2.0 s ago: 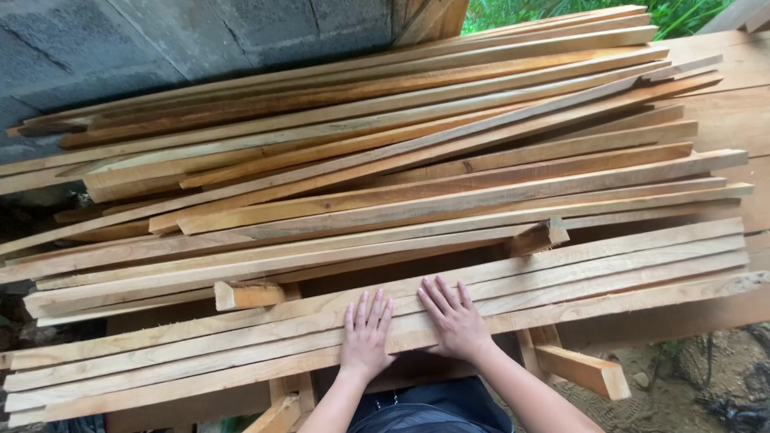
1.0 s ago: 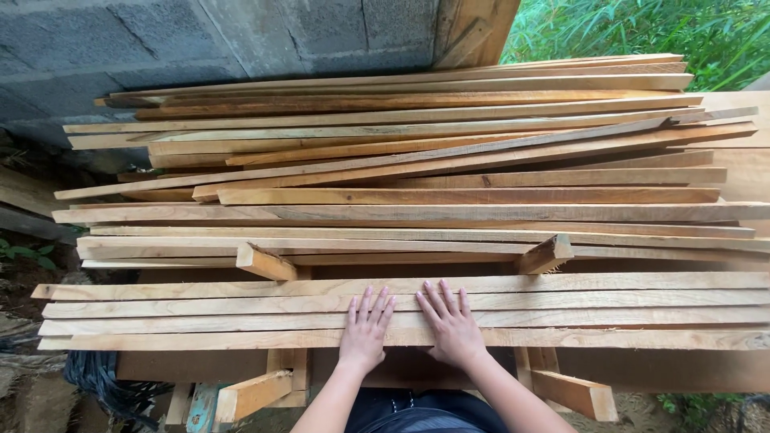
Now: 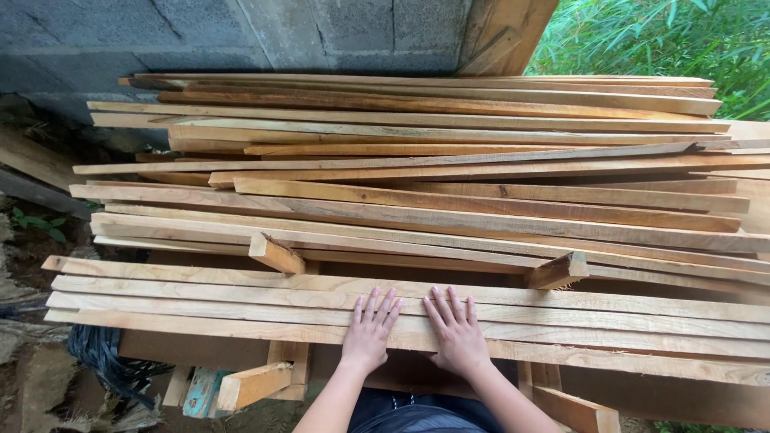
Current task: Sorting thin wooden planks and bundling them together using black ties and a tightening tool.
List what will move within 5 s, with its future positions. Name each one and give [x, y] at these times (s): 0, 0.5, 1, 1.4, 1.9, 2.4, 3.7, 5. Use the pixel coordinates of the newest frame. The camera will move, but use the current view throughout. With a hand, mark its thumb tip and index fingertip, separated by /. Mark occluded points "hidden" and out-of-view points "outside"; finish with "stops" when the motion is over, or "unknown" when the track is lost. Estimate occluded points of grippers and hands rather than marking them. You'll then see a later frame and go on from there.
bundle of pale wooden planks: [411, 316] [411, 316] [411, 316] [411, 316] [386, 321] [399, 319] [380, 313] [384, 317]
left hand: [382, 350]/[400, 299] [380, 349]/[401, 300] [397, 356]/[399, 298] [348, 332]/[344, 301] [178, 329]/[208, 327] [187, 332]/[221, 314] [183, 331]/[218, 313] [180, 325]/[210, 330]
right hand: [428, 360]/[426, 298] [427, 359]/[426, 297] [426, 360]/[428, 299] [352, 332]/[347, 308] [200, 277]/[238, 267] [197, 287]/[242, 278] [181, 281]/[224, 289] [195, 280]/[244, 275]

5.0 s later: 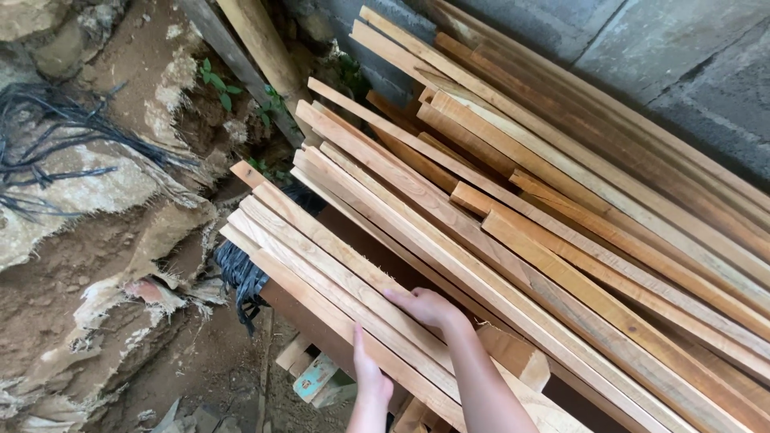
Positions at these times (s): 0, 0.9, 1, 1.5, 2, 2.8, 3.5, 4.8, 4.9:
bundle of pale wooden planks: [529, 419] outside outside outside outside outside [519, 421] [537, 431] [542, 432]
left hand: [348, 324]/[360, 328] outside/[570, 416] outside/[603, 410] outside/[590, 417] outside/[590, 411] outside/[583, 412] outside outside outside
right hand: [384, 286]/[414, 288] [604, 415]/[608, 423] [598, 417]/[602, 422] [596, 416]/[594, 424] [582, 412]/[574, 418] [606, 416]/[596, 429] outside outside outside

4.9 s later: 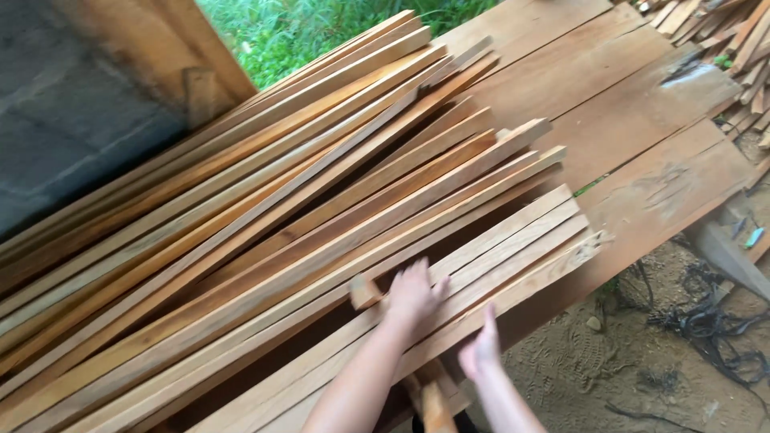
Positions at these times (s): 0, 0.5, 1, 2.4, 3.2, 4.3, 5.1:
bundle of pale wooden planks: [307, 395] [339, 362] [328, 375] [283, 418] [262, 427] stops
left hand: [448, 277]/[422, 258] [467, 263]/[445, 272] [472, 265]/[438, 258] outside outside outside outside
right hand: [492, 304]/[487, 319] [483, 295]/[470, 302] [481, 293]/[477, 300] outside/[319, 418] outside/[297, 426] outside outside/[265, 400]

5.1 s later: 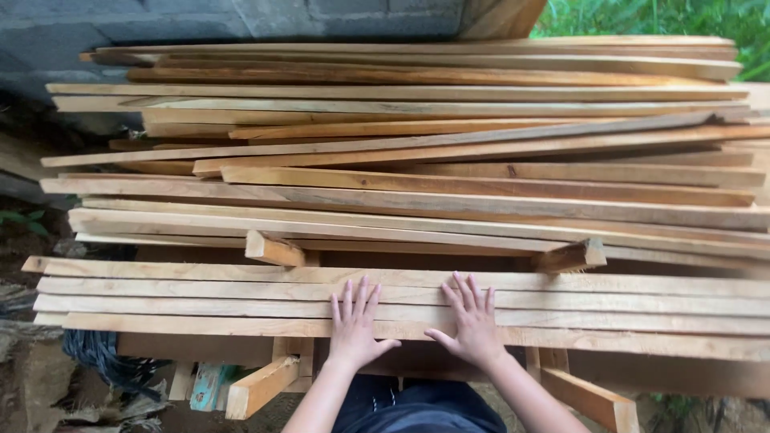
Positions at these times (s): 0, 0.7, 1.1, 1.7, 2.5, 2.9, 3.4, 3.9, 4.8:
bundle of pale wooden planks: [419, 306] [358, 300] [353, 291] [357, 286] [401, 311] [392, 309] [304, 304] [418, 298] [418, 298]
black tie strap: hidden hidden hidden hidden hidden hidden hidden [100, 342] [123, 342]
left hand: [398, 347]/[375, 284] [180, 325]/[198, 333] [181, 330]/[218, 313] [201, 306]/[163, 318] [283, 299]/[289, 297] [269, 290]/[271, 283] [107, 306]/[108, 288] [59, 328]/[58, 323] [106, 342]/[109, 333]
right hand: [425, 337]/[442, 282] [206, 290]/[224, 250] [206, 286]/[251, 266] [230, 311]/[223, 280] [280, 331]/[276, 312] [259, 314]/[274, 292] [111, 334]/[138, 311] [122, 337]/[138, 335] [126, 354]/[137, 352]

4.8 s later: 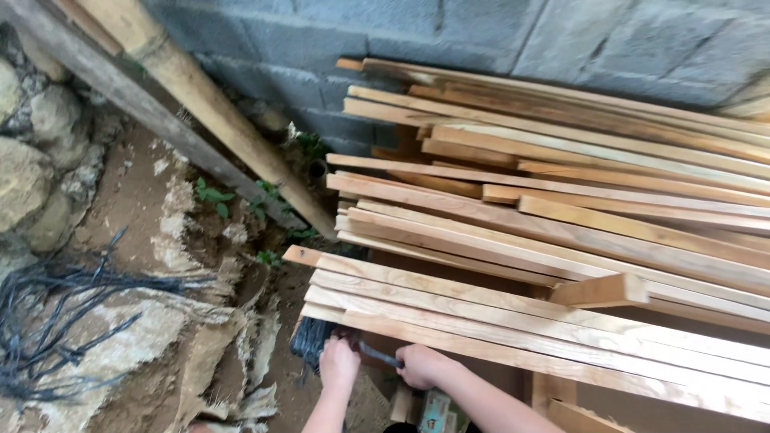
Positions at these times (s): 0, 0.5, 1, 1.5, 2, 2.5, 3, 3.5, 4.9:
bundle of pale wooden planks: [656, 367] [656, 367] [656, 367] [656, 367] [652, 353] [603, 338] [603, 338] [611, 337] [660, 355]
black tie strap: [378, 355] [566, 321] [591, 327] [544, 320] [530, 324] [521, 324] [512, 329] [509, 328] [477, 323]
left hand: [352, 350]/[349, 340] [419, 352]/[407, 348] [526, 333]/[474, 343] [489, 329]/[490, 331] [472, 340]/[474, 332] [461, 348]/[467, 333] [455, 351]/[473, 329] [448, 342]/[473, 326] [472, 381]/[472, 375]
right hand: [400, 370]/[401, 369] [562, 323]/[558, 324] [598, 335]/[594, 334] [510, 283]/[510, 296] [487, 286]/[481, 292] [464, 283]/[458, 286] [482, 286]/[464, 292] [472, 284]/[472, 298] [533, 303]/[526, 291]

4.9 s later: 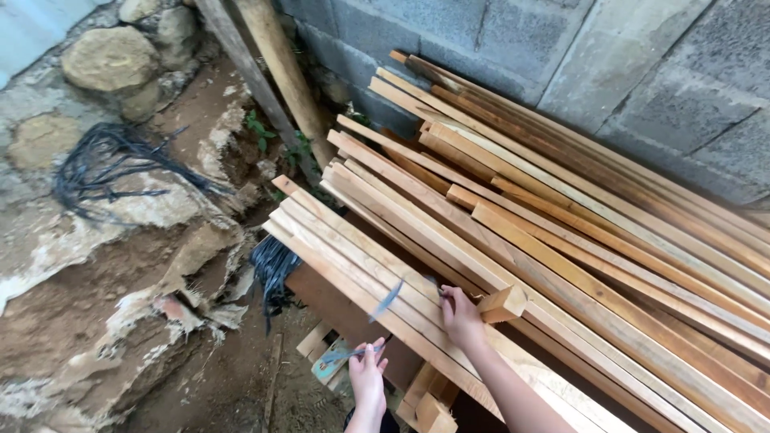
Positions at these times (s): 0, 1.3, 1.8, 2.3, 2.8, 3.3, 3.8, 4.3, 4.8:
black tie strap: [391, 298] [441, 290] [434, 296] [432, 299] [438, 291] stops
left hand: [367, 346]/[371, 343] [446, 306]/[449, 300] [453, 274]/[450, 275] [452, 274]/[444, 279] [445, 294]/[442, 281] stops
right hand: [443, 299]/[444, 288] [433, 297]/[439, 287] [439, 290]/[436, 286] [441, 285]/[435, 285] [449, 278]/[445, 280] stops

